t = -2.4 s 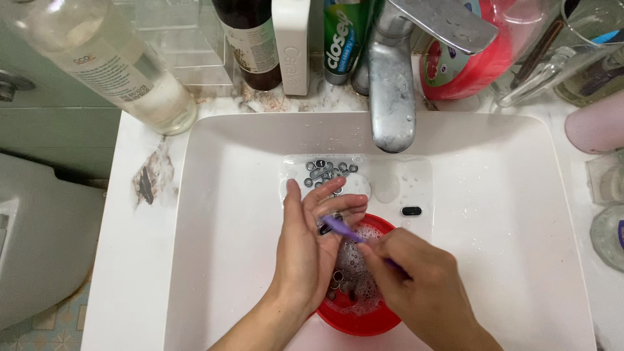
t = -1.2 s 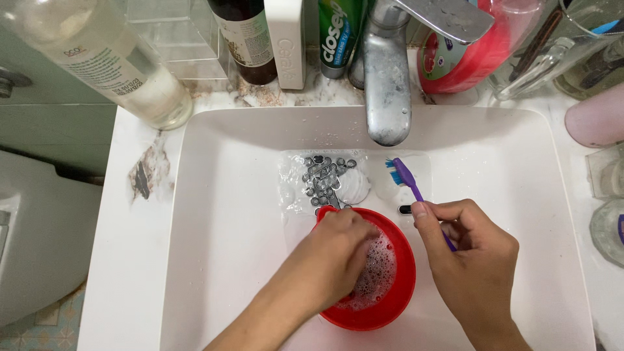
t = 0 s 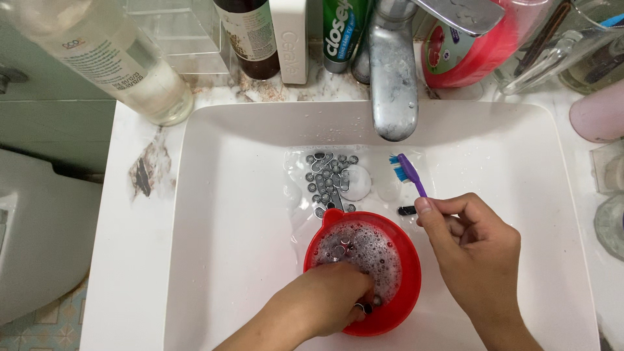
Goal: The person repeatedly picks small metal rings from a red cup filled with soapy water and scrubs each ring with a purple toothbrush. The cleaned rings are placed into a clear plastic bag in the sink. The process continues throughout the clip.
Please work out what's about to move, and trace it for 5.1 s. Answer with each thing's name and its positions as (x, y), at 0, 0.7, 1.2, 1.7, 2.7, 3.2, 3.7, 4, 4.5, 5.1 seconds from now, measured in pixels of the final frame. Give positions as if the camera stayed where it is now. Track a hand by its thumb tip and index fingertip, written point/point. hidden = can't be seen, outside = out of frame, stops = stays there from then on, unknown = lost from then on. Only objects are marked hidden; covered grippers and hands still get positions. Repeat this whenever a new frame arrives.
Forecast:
purple toothbrush: (422, 193) (424, 195) (402, 217) (390, 226) (401, 213) (399, 211) (396, 212) (397, 213) (391, 219) (407, 208)
small metal rings with black centers: (365, 306) (359, 224) (363, 202) (360, 200) (359, 207) (362, 199) (363, 200) (362, 197) (359, 194) (336, 202)
left hand: (357, 314)/(370, 307) (374, 231)/(383, 207) (356, 206)/(371, 191) (358, 210)/(376, 197) (352, 195)/(356, 179) (355, 197)/(364, 187) (365, 206)/(373, 190) (366, 206)/(374, 197) (360, 205)/(370, 190) (328, 184)/(334, 178)
right hand: (424, 206)/(425, 215) (426, 212)/(428, 223) (406, 224)/(425, 251) (393, 233)/(407, 250) (400, 224)/(403, 234) (399, 223)/(401, 232) (397, 224)/(400, 233) (397, 225)/(402, 231) (389, 228)/(397, 237) (405, 219)/(414, 229)

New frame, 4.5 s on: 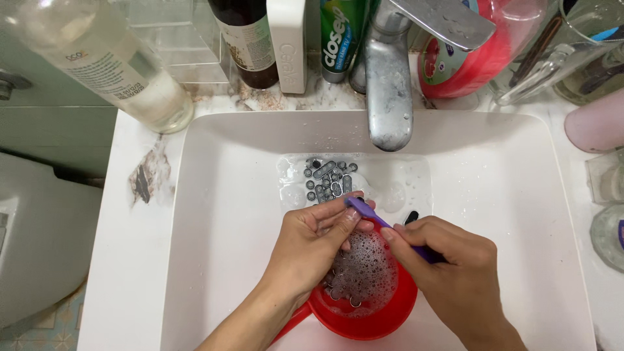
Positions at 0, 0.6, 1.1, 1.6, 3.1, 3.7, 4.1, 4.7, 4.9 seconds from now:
purple toothbrush: (388, 227) (404, 216) (397, 221) (392, 222) (417, 207) (413, 207) (422, 206) (397, 222) (391, 229)
small metal rings with black centers: (357, 202) (334, 209) (343, 201) (355, 203) hidden hidden hidden hidden hidden
small metal rings with black centers: hidden hidden hidden hidden hidden hidden (363, 279) (361, 206) (355, 209)
left hand: (357, 212)/(368, 198) (325, 191)/(332, 185) (335, 195)/(350, 182) (357, 210)/(366, 182) (363, 270)/(376, 249) (348, 320)/(354, 322) (352, 282)/(368, 285) (358, 217)/(368, 191) (356, 212)/(371, 188)
right hand: (386, 236)/(394, 245) (402, 227)/(411, 237) (396, 234)/(401, 239) (391, 234)/(397, 241) (413, 217)/(419, 227) (412, 220)/(419, 233) (422, 218)/(428, 232) (398, 230)/(402, 246) (391, 239)/(401, 255)

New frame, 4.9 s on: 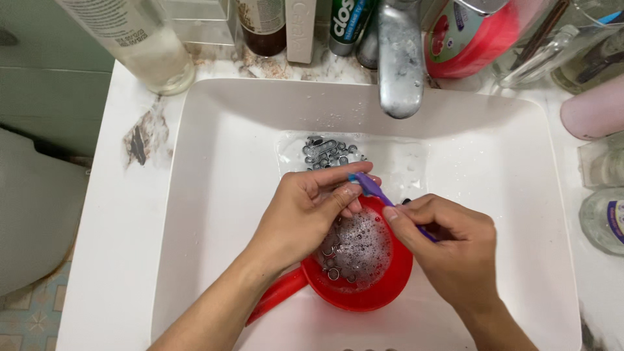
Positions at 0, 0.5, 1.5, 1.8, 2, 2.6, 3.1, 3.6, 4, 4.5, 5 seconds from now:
purple toothbrush: (390, 205) (394, 196) (408, 191) (406, 192) (387, 204) (389, 204) (379, 204) (390, 206) (390, 199) (383, 201) (416, 183)
small metal rings with black centers: (355, 184) (366, 181) (329, 178) (319, 176) (345, 187) (351, 188) (350, 187) (357, 186) (360, 183) (349, 175) hidden
left hand: (356, 187)/(371, 165) (369, 190)/(385, 194) (313, 163)/(297, 151) (310, 155)/(336, 155) (343, 174)/(362, 171) (340, 176)/(370, 177) (357, 185)/(375, 168) (360, 189)/(362, 163) (365, 195)/(361, 176) (348, 177)/(355, 156) (353, 194)/(366, 189)
right hand: (390, 215)/(398, 230) (391, 204)/(404, 219) (405, 201)/(416, 213) (403, 201)/(414, 214) (382, 214)/(393, 222) (387, 214)/(395, 223) (379, 211)/(388, 222) (391, 218)/(398, 230) (389, 213)/(396, 226) (382, 216)/(388, 224) (414, 197)/(417, 206)

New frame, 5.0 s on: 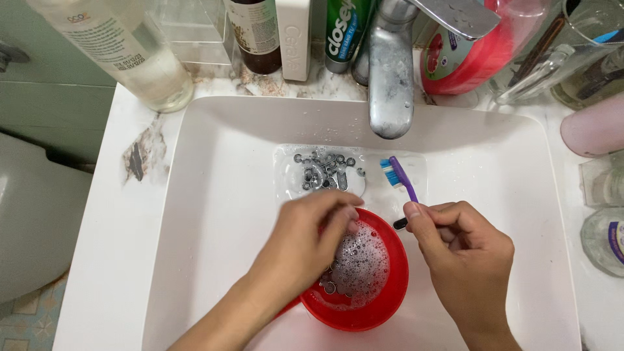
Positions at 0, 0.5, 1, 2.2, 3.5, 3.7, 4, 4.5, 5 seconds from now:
purple toothbrush: (413, 199) (407, 202) (407, 209) (387, 222) (401, 204) (406, 203) (416, 201) (394, 214) (394, 216)
small metal ring with black center: hidden (365, 297) (359, 235) (353, 208) hidden hidden hidden hidden hidden
small metal ring with black center: hidden hidden hidden hidden hidden (357, 300) (368, 266) (375, 209) (356, 193)
left hand: (349, 209)/(364, 204) (338, 308)/(343, 312) (361, 245)/(373, 229) (351, 220)/(361, 209) (330, 309)/(351, 291) (343, 300)/(344, 304) (361, 270)/(350, 286) (371, 215)/(394, 203) (361, 206)/(364, 182)
right hand: (411, 213)/(414, 222) (406, 214)/(410, 227) (406, 221)/(412, 236) (385, 229)/(395, 248) (402, 217)/(409, 234) (407, 215)/(414, 233) (415, 211)/(421, 227) (393, 227)/(396, 236) (391, 226)/(398, 233)

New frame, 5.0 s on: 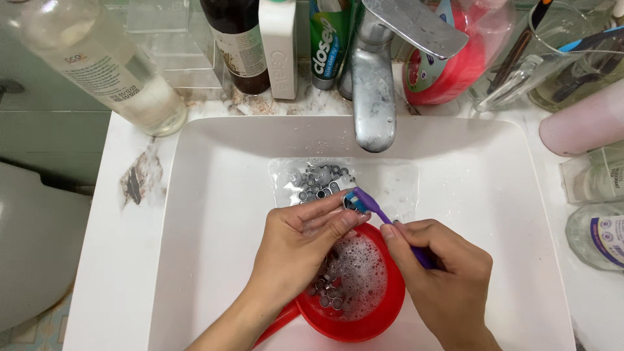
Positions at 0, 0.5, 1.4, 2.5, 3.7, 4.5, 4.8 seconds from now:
purple toothbrush: (388, 223) (387, 228) (397, 215) (414, 208) (386, 229) (382, 225) (395, 216)
small metal rings with black centers: hidden hidden hidden (353, 263) (315, 224) (310, 225) (319, 223)
left hand: (355, 216)/(357, 192) (356, 220)/(363, 197) (320, 211)/(317, 167) (358, 269)/(365, 266) (344, 220)/(353, 200) (342, 216)/(356, 206) (304, 191)/(336, 193)
right hand: (385, 233)/(392, 240) (387, 239)/(397, 248) (396, 223)/(403, 233) (411, 217)/(418, 225) (385, 236)/(396, 243) (382, 235)/(388, 243) (392, 227)/(400, 235)

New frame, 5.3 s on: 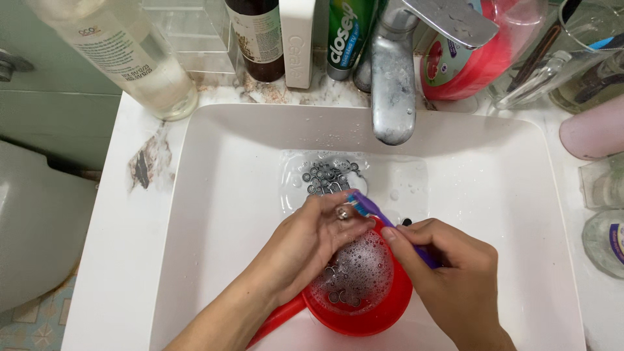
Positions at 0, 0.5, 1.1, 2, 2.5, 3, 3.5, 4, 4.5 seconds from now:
purple toothbrush: (389, 225) (367, 237) (370, 232) (414, 208) (412, 207) (395, 216) (395, 219) (391, 226) (396, 218)
small metal rings with black centers: (343, 213) (330, 218) (338, 216) hidden hidden hidden hidden hidden hidden
left hand: (330, 197)/(360, 197) (329, 192)/(359, 193) (328, 194)/(353, 195) (338, 294)/(362, 249) (353, 289)/(349, 296) (356, 210)/(360, 191) (364, 220)/(364, 197) (359, 216)/(379, 202) (352, 203)/(354, 185)
right hand: (389, 237)/(395, 243) (367, 247)/(375, 256) (365, 244)/(376, 254) (409, 219)/(416, 228) (407, 218)/(416, 223) (396, 228)/(403, 236) (394, 230)/(402, 236) (391, 235)/(401, 241) (395, 225)/(406, 233)

